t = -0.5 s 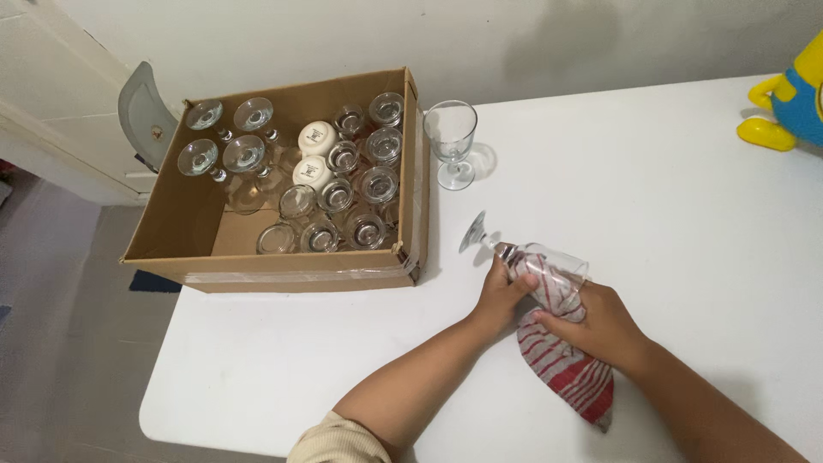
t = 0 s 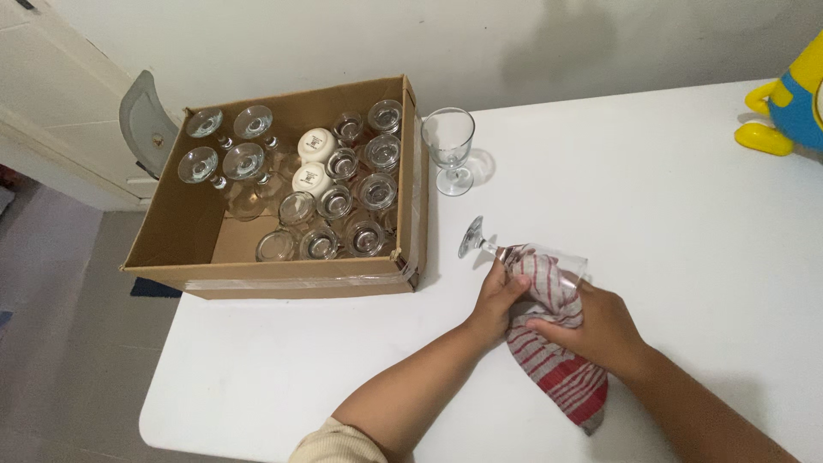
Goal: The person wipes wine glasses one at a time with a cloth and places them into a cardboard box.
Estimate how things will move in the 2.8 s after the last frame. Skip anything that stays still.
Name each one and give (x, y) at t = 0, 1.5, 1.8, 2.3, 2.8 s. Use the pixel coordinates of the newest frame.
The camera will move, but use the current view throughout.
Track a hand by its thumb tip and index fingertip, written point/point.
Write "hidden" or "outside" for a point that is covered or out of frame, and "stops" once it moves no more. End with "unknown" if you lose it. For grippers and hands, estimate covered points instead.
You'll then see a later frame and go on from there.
left hand: (528, 277)/(529, 249) (534, 281)/(532, 254) (529, 294)/(517, 241) (532, 288)/(525, 247) (527, 278)/(526, 252)
right hand: (535, 319)/(547, 283) (533, 328)/(550, 309) (548, 303)/(551, 293) (544, 312)/(553, 297) (538, 321)/(546, 305)

